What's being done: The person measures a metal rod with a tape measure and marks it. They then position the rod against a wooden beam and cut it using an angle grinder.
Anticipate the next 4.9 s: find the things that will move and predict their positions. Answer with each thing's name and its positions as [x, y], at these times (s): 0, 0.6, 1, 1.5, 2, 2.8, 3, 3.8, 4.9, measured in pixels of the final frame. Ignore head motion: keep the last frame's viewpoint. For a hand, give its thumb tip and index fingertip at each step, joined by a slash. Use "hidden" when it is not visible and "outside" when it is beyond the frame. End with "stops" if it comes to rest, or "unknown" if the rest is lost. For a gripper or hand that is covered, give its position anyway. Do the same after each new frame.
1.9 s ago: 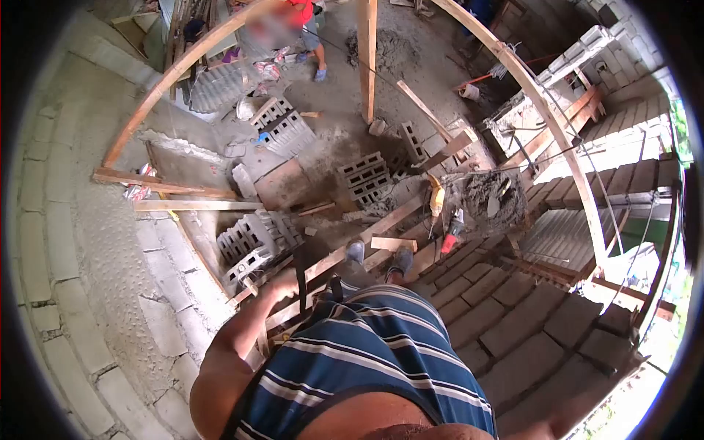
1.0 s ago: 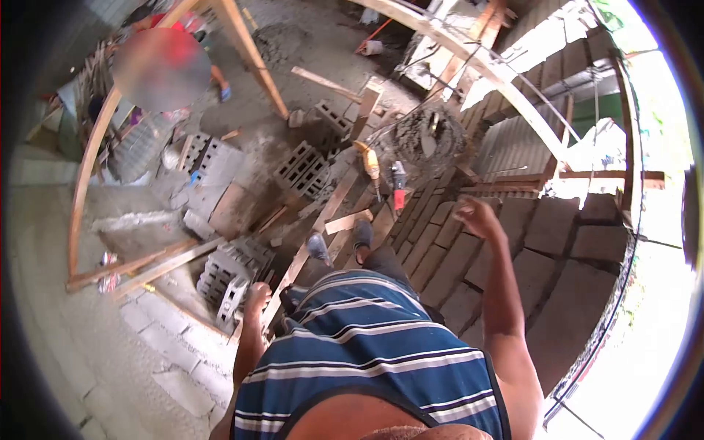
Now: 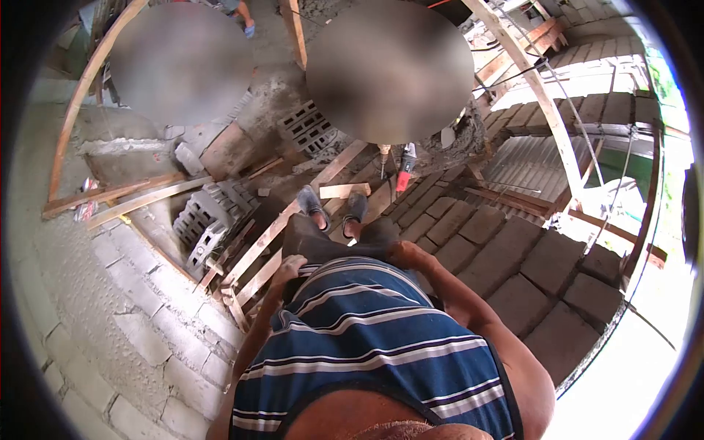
left hand: [308, 269]/[304, 257] [283, 265]/[289, 256] [272, 278]/[274, 270] [254, 268]/[256, 266] [232, 237]/[233, 235] [274, 213]/[274, 214] [279, 213]/[276, 219] [285, 200]/[289, 203] [285, 197]/[289, 202]
right hand: [388, 257]/[388, 253] [393, 255]/[389, 249] [382, 241]/[382, 238] [387, 94]/[396, 84] outside outside outside outside outside

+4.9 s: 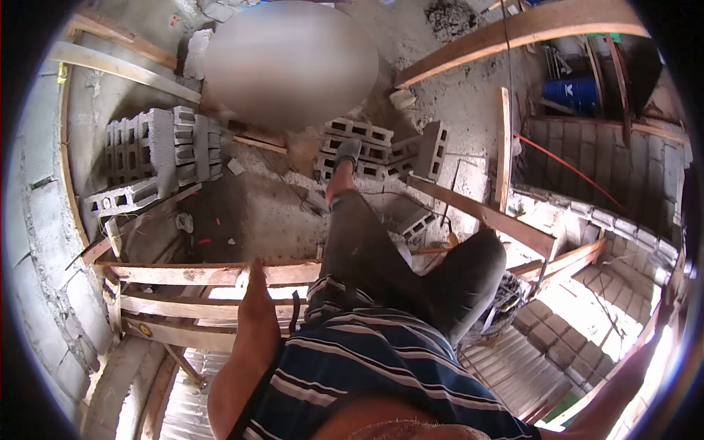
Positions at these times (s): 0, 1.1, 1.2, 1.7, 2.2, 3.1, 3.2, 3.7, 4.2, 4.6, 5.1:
left hand: [260, 248]/[259, 254] [259, 259]/[247, 273] [255, 263]/[241, 278] [243, 259]/[233, 287] [248, 261]/[244, 281] [234, 262]/[232, 290] [235, 263]/[234, 291] [230, 176]/[227, 189] [348, 127]/[358, 132] [340, 101]/[348, 104] [322, 78]/[334, 77]

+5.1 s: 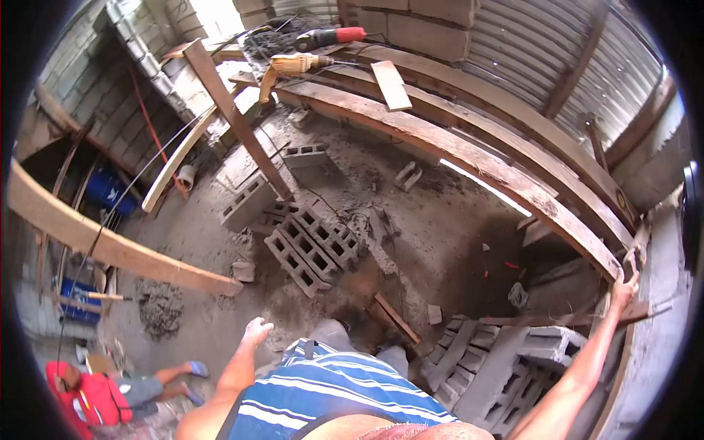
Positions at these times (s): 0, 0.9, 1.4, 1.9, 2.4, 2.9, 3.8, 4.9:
tape measure: [631, 264] [631, 264] [640, 253] [638, 253] [648, 250] [634, 193] [265, 104] [159, 184]
long ribbed metal rod: [104, 225] [104, 225] [104, 225] [104, 225] [104, 225] [104, 225] [104, 225] [145, 203]
left hand: [271, 324]/[262, 319] [267, 360]/[261, 363] [271, 367]/[268, 361] [276, 355]/[268, 354] [275, 355]/[268, 354] [258, 315]/[253, 311] [52, 248]/[44, 242] [70, 267]/[61, 249]
right hand: [624, 265]/[638, 262] [627, 252]/[633, 253] [639, 249]/[648, 258] [640, 246]/[647, 249] [648, 245]/[649, 249] [636, 221]/[639, 193] [294, 73]/[280, 82] [138, 160]/[143, 168]

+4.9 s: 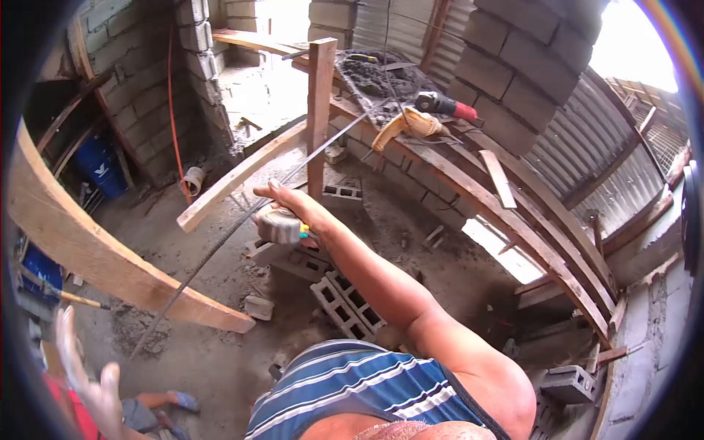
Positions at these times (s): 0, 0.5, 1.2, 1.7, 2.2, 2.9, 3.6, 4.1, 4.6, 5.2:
tape measure: [280, 228] [284, 269] [248, 207] [230, 258] [209, 221] [176, 99] outside [294, 77] [252, 190] [259, 222]
long ribbed metal rod: [225, 240] [233, 258] [209, 176] [177, 105] [306, 15] [33, 279] [97, 101] hidden [116, 382] [225, 187]
left hand: [113, 368]/[75, 319] [164, 363]/[142, 339] [106, 328]/[106, 336] [158, 119]/[139, 140] [275, 19]/[251, 30] outside unknown
right hand: [273, 186]/[257, 195] [258, 245]/[258, 255] [237, 168]/[228, 162] [198, 230]/[190, 220] [182, 183]/[178, 173] [159, 12]/[159, 1] outside [324, 59]/[309, 59] [213, 139]/[206, 158] [216, 166]/[208, 192]

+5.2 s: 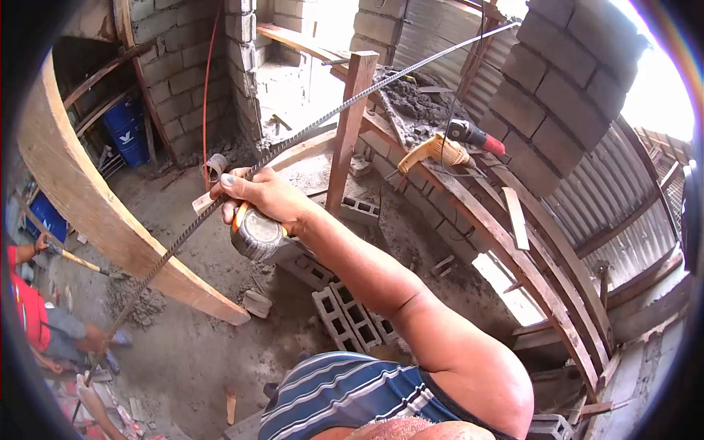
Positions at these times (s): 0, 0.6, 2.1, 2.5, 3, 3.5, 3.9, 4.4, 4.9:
tape measure: [257, 233] [295, 163] [225, 267] [221, 248] [305, 123] [246, 219] [251, 201] [260, 229] [265, 213]
long ribbed metal rod: [234, 189] [252, 168] [96, 304] [115, 312] [84, 296] [122, 282] [144, 248] [92, 295] [130, 303]
left hand: [85, 373]/[84, 375] [114, 314]/[109, 321] [118, 266]/[110, 274] [102, 343]/[86, 336] [77, 291]/[77, 307] [169, 241]/[152, 236] [92, 316]/[89, 333] [111, 242]/[103, 256] [162, 266]/[145, 260]
right hand: [224, 173]/[214, 195] [280, 120]/[275, 136] [194, 206]/[184, 207] [200, 197]/[194, 205] [296, 90]/[287, 98] [221, 157]/[226, 186] [236, 148]/[231, 162] [232, 157]/[213, 152] [231, 168]/[225, 176]

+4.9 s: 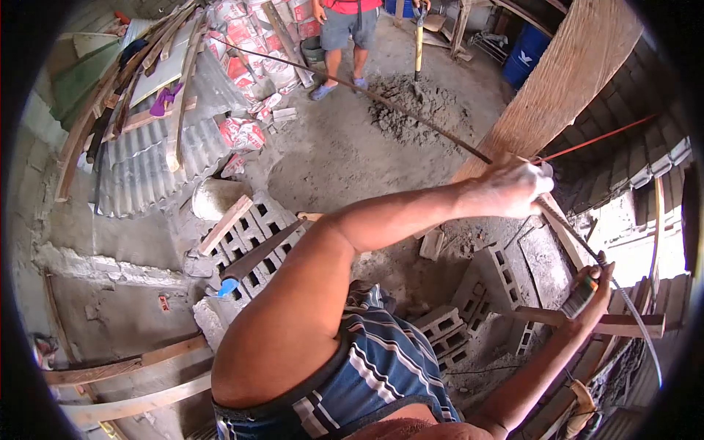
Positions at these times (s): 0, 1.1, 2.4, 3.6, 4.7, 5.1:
tape measure: [580, 297] [479, 286] [473, 313] [444, 251] [503, 288] [512, 293]
left hand: [535, 203]/[536, 182] [445, 190]/[436, 169] [278, 59]/[281, 63] [298, 83]/[303, 88] [334, 175]/[340, 183] [337, 197]/[338, 203]
right hand: [614, 263]/[601, 248] [496, 249]/[491, 242] [478, 327]/[482, 303] [428, 249]/[433, 231] [490, 295]/[508, 265] [491, 294]/[509, 264]

